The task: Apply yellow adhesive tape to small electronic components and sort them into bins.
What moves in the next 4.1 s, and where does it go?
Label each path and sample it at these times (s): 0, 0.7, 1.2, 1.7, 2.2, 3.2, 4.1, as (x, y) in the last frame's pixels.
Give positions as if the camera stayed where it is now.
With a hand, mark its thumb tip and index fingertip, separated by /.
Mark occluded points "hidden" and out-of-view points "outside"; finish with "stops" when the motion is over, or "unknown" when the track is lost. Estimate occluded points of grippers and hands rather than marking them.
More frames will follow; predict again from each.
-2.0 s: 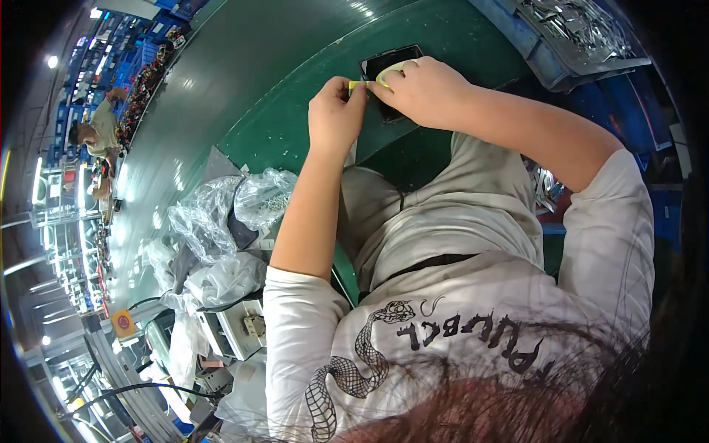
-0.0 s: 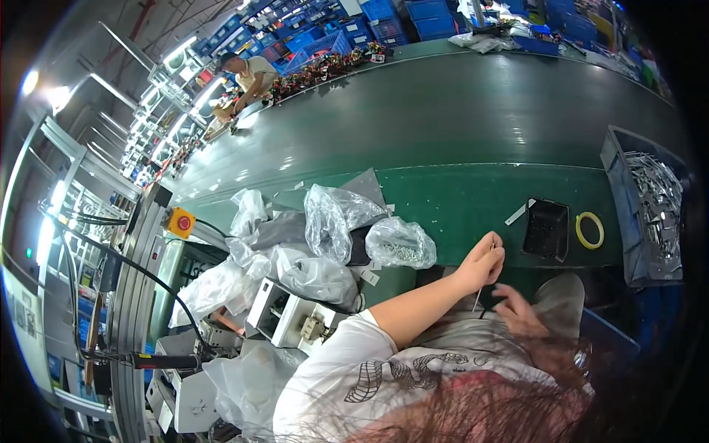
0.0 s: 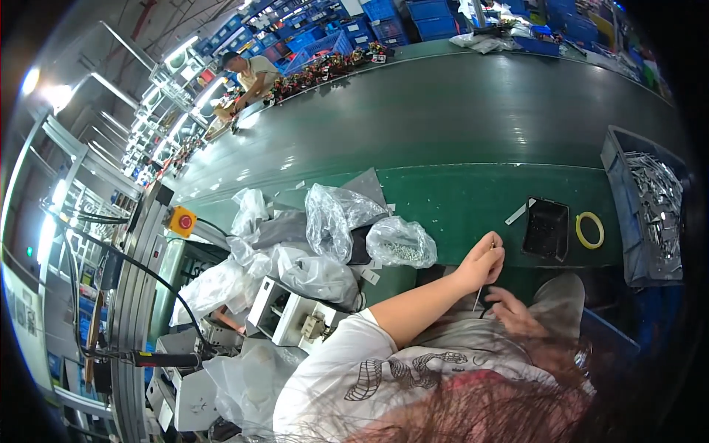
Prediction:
yellow tape roll: (589, 230) (589, 230) (589, 230) (589, 230) (589, 230) (589, 230) (594, 244)
flat metal strip: (483, 279) (548, 296) hidden hidden hidden hidden hidden
flat metal strip: hidden hidden hidden hidden hidden (497, 259) (496, 275)
left hand: (500, 245)/(496, 253) (496, 274)/(498, 228) (497, 270)/(496, 232) (498, 275)/(502, 239) (500, 269)/(506, 234) (500, 254)/(511, 251) (510, 273)/(509, 269)
right hand: (496, 308)/(495, 293) (544, 310)/(545, 308) (622, 312)/(637, 305) (639, 243)/(641, 235) (641, 234)/(643, 225) (509, 285)/(511, 291) (589, 254)/(591, 252)

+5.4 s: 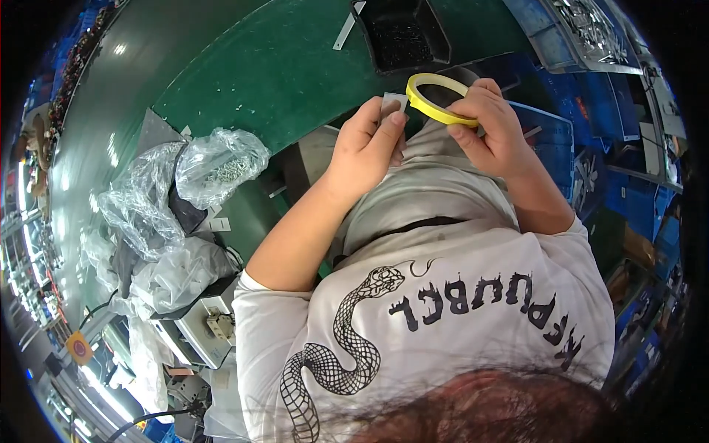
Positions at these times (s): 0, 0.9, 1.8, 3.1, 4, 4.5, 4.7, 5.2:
yellow tape roll: (442, 100) (437, 102) (431, 107) stops
flat metal strip: (393, 122) (391, 122) (393, 135) (389, 143) (387, 144) (388, 149) (388, 152) (385, 156)
left hand: (398, 114)/(404, 118) (402, 114)/(408, 118) (397, 130)/(398, 146) (392, 118)/(404, 120) (385, 117)/(402, 123) (384, 119)/(403, 126) (381, 117)/(404, 128) (377, 108)/(397, 130)
right hand: (448, 128)/(453, 113) (443, 128)/(447, 114) (438, 138)/(441, 121) (425, 126)/(429, 111) stops

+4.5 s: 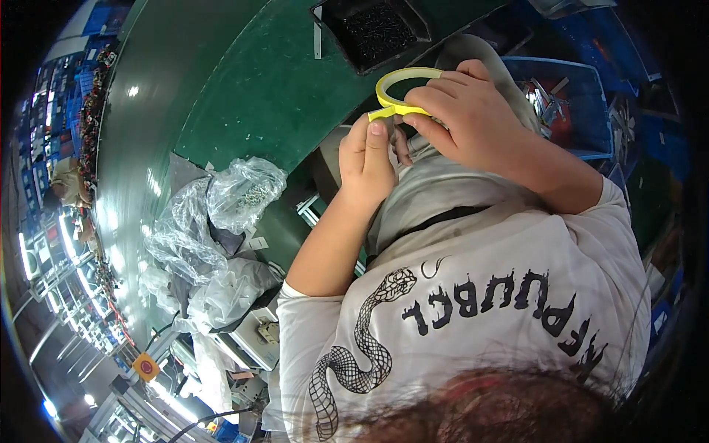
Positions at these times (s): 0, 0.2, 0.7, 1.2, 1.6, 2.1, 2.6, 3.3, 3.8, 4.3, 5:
yellow tape roll: (413, 92) (413, 94) (417, 92) (418, 92) (416, 97) (417, 96) (428, 95) (432, 96) (437, 100) stops
flat metal strip: (389, 147) (389, 151) (389, 154) (382, 128) (387, 131) (387, 133) (389, 141) (390, 148) stops
left hand: (375, 120)/(401, 119) (372, 119)/(402, 121) (367, 109)/(397, 124) (405, 128)/(367, 101) (391, 119)/(376, 96) (388, 116)/(386, 96) (379, 116)/(394, 106) stops
right hand: (417, 118)/(414, 101) (415, 121)/(414, 104) (415, 118)/(414, 101) (415, 117)/(417, 100) (416, 117)/(396, 93) (431, 118)/(395, 104) (441, 118)/(408, 106) (444, 118)/(408, 106) (447, 119)/(412, 107) stops

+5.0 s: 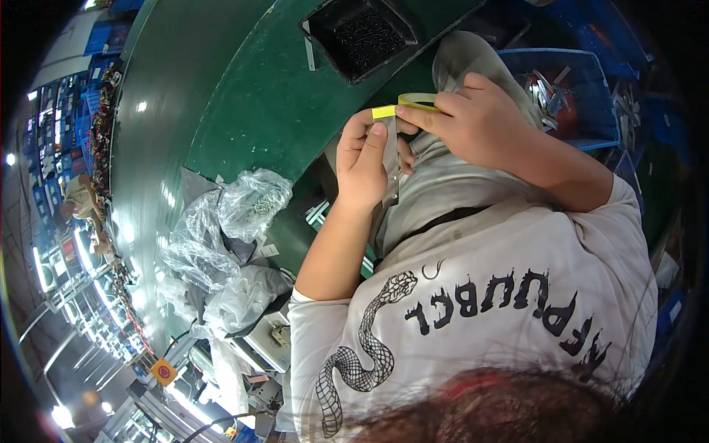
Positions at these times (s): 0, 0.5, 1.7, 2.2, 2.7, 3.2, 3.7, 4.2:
yellow tape roll: (428, 104) (415, 113) (354, 13) (352, 14) outside outside outside outside
flat metal strip: (390, 155) (387, 158) (315, 73) (313, 71) (307, 122) (326, 154) (330, 141) (333, 142)
left hand: (376, 123)/(390, 112) (378, 121)/(380, 125) (307, 36)/(300, 43) (305, 34)/(298, 41) (261, 88)/(272, 90) (273, 111)/(293, 109) (269, 107)/(285, 89) (276, 102)/(294, 86)
right hand: (441, 125)/(404, 111) (432, 132)/(396, 122) (353, 51)/(337, 36) (340, 53)/(336, 43) (352, 29)/(329, 14) outside (310, 16)/(331, 13) (306, 16)/(324, 8)

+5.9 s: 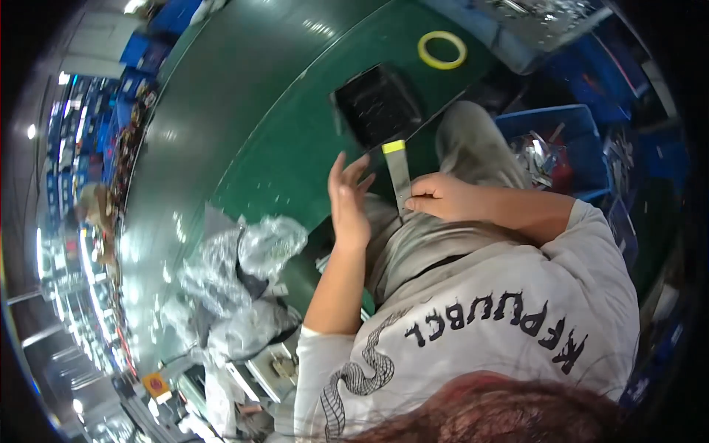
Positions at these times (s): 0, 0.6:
left hand: (342, 179)/(343, 156) (325, 175)/(332, 177)
right hand: (410, 205)/(416, 207) (473, 137)/(473, 134)

